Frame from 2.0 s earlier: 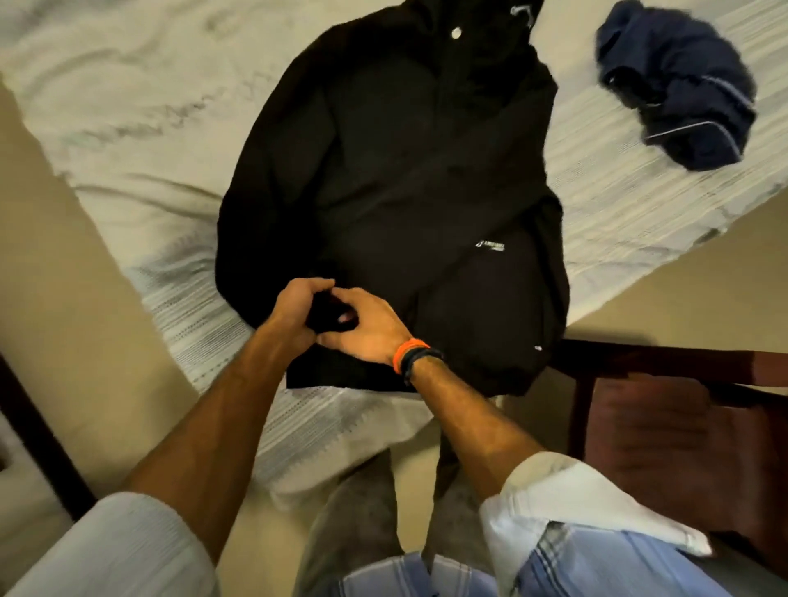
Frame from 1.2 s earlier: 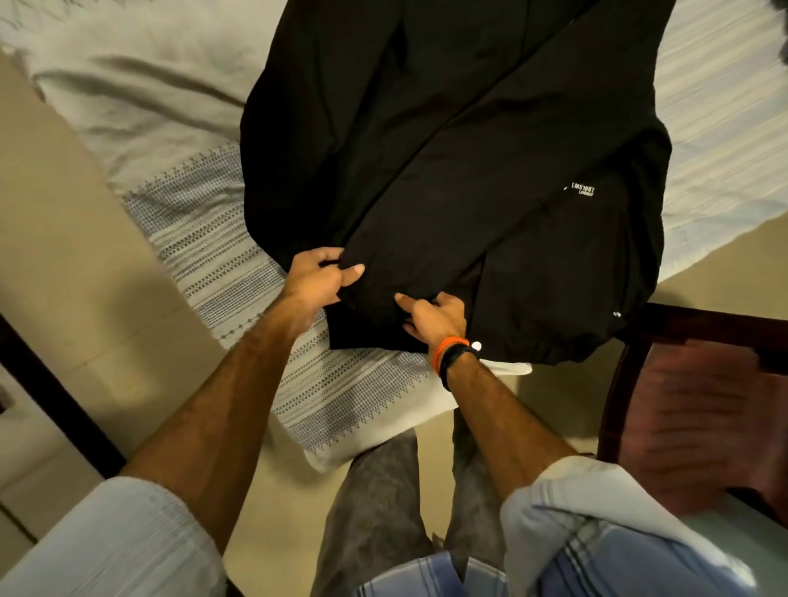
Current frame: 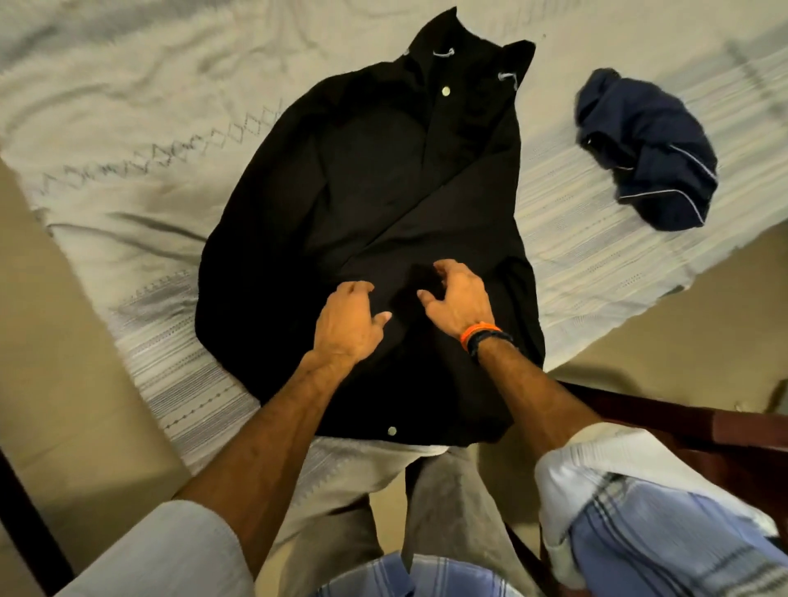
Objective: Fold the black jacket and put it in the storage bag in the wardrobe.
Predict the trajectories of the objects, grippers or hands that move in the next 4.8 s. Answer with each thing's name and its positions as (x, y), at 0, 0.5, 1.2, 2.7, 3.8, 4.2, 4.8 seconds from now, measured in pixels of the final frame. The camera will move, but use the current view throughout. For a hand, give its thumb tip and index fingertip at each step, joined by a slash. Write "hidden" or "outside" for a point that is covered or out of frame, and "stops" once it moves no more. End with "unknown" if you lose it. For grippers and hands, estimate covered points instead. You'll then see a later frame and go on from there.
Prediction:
black hooded jacket: (388, 240) (388, 240) (388, 240) (381, 248) (405, 273) (420, 270) (409, 257)
left hand: (389, 310)/(368, 281) (435, 297)/(397, 234) (419, 277)/(397, 233) (135, 312)/(169, 325) (378, 362)/(359, 344) (453, 403)/(408, 383) (456, 414)/(432, 403)
right hand: (419, 293)/(437, 265) (451, 225)/(464, 193) (448, 230)/(459, 194) (176, 366)/(203, 348) (411, 338)/(417, 328) (504, 402)/(503, 392) (502, 400)/(510, 396)

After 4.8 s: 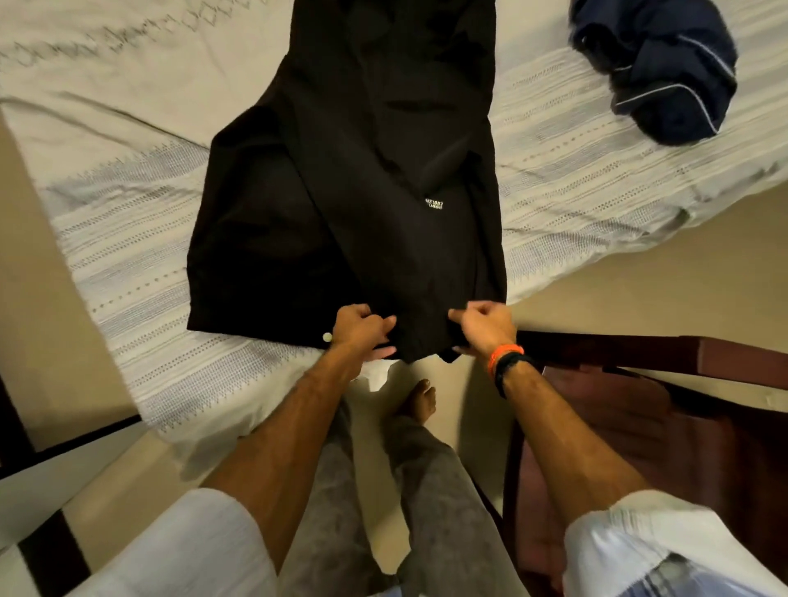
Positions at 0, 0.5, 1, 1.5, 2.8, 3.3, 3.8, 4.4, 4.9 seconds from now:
black hooded jacket: (376, 172) (368, 179) (368, 179) (379, 169) (379, 169) (379, 169) (379, 169) (388, 143) (388, 104)
left hand: (395, 320)/(376, 314) (396, 325)/(378, 322) (392, 326)/(390, 332) (393, 266)/(367, 245) (337, 162)/(286, 88) (337, 163)/(285, 87) (343, 58)/(308, 28) outside outside
right hand: (448, 308)/(458, 306) (448, 317)/(466, 315) (452, 325)/(467, 323) (440, 269)/(445, 244) (336, 59)/(338, 26) (314, 71)/(310, 25) (369, 35)/(375, 5) outside outside

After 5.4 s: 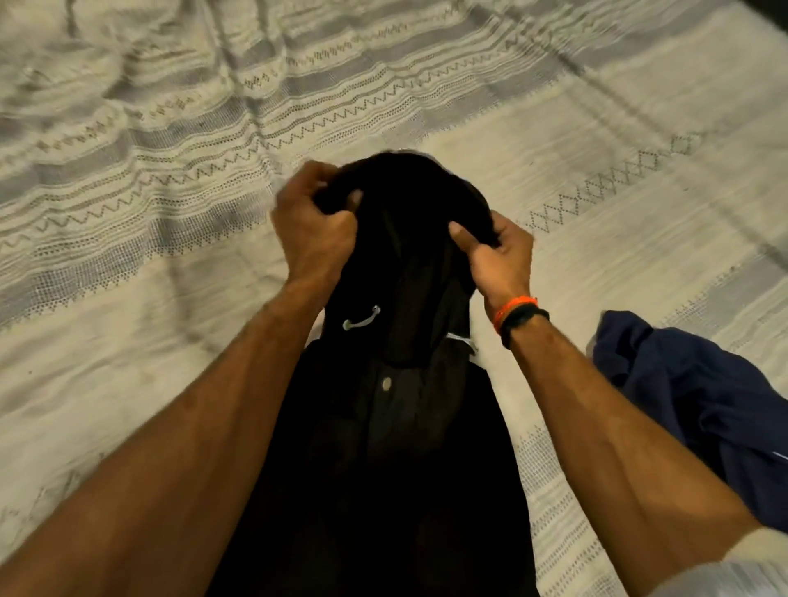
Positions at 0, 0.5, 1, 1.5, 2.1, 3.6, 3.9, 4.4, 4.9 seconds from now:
black hooded jacket: (382, 480) (384, 480) (384, 483) (374, 509) outside outside outside outside outside
left hand: (359, 196)/(338, 182) (374, 239)/(336, 209) (366, 279)/(329, 256) (342, 291)/(363, 255) (353, 530)/(329, 532) (382, 513)/(335, 426) (385, 535)/(338, 446) (380, 541)/(338, 469) (306, 417)/(258, 360)
right hand: (449, 229)/(459, 215) (466, 259)/(460, 238) (442, 271)/(469, 264) (447, 288)/(452, 256) (473, 541)/(501, 524) (390, 500)/(423, 427) (388, 518)/(432, 443) (384, 541)/(422, 469) (450, 424)/(484, 393)

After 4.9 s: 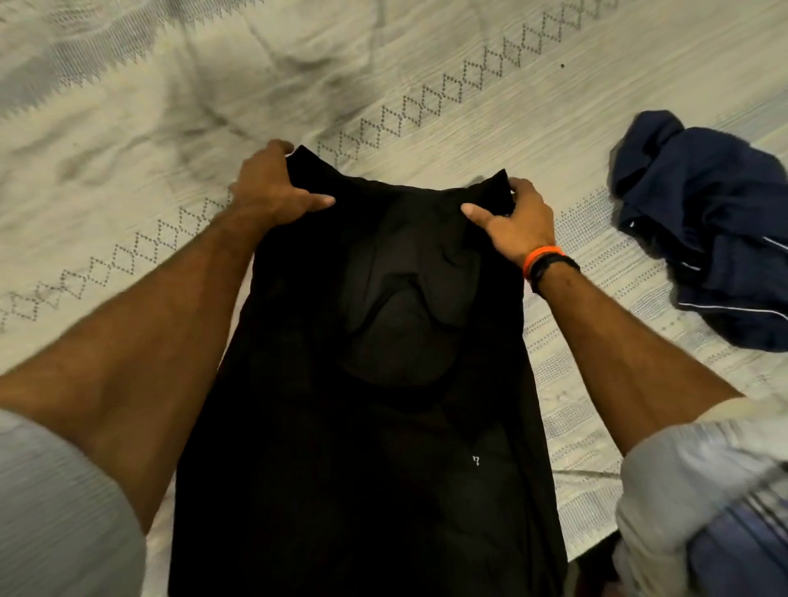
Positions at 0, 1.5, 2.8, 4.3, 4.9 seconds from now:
black hooded jacket: (376, 400) (362, 573) (371, 523) (364, 433) (364, 433)
left hand: (333, 195)/(285, 143) (366, 480)/(324, 414) (290, 415)/(278, 375) (354, 461)/(312, 397) (357, 428)/(320, 380)
right hand: (465, 205)/(500, 187) (403, 486)/(449, 424) (458, 418)/(465, 381) (355, 469)/(393, 396) (362, 435)/(392, 377)

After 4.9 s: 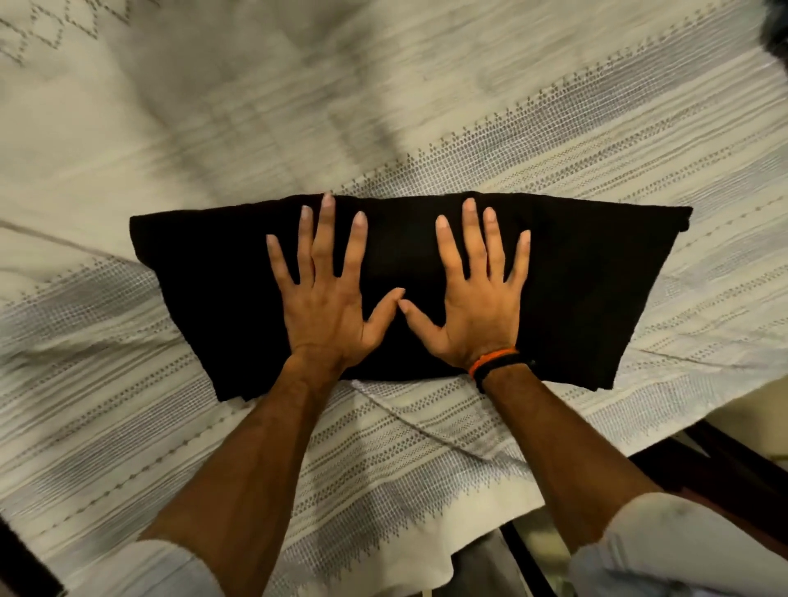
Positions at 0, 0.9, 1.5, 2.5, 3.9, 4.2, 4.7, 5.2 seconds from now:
black hooded jacket: (406, 286) (406, 286) (406, 286) (418, 324) (411, 330) (392, 316) (385, 312) (385, 312)
left hand: (396, 282)/(353, 216) (329, 280)/(272, 218) (418, 238)/(368, 162) (431, 251)/(357, 264) (362, 371)/(336, 350) (323, 353)/(307, 333) (392, 329)/(339, 260) (378, 321)/(336, 265)
right hand: (402, 289)/(447, 217) (460, 279)/(518, 213) (448, 362)/(455, 363) (486, 368)/(494, 321) (502, 345)/(482, 326) (485, 308)/(471, 308) (409, 326)/(435, 248) (391, 317)/(419, 253)

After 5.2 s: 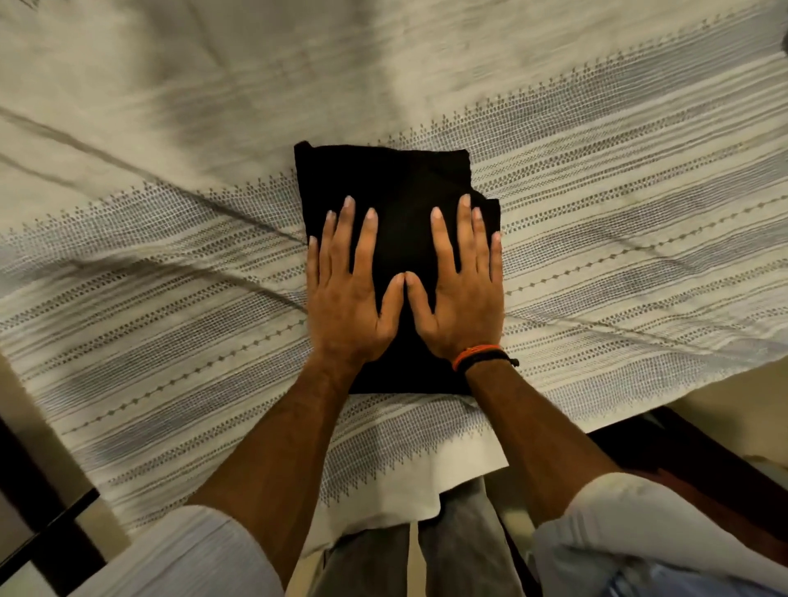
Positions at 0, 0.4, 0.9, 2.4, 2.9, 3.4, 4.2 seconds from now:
black hooded jacket: (400, 268) (400, 268) (411, 275) outside hidden hidden hidden
left hand: (399, 272)/(366, 215) (400, 271)/(365, 212) (367, 269)/(346, 273) unknown
right hand: (411, 269)/(444, 213) (411, 268)/(442, 210) (469, 281)/(497, 278) unknown

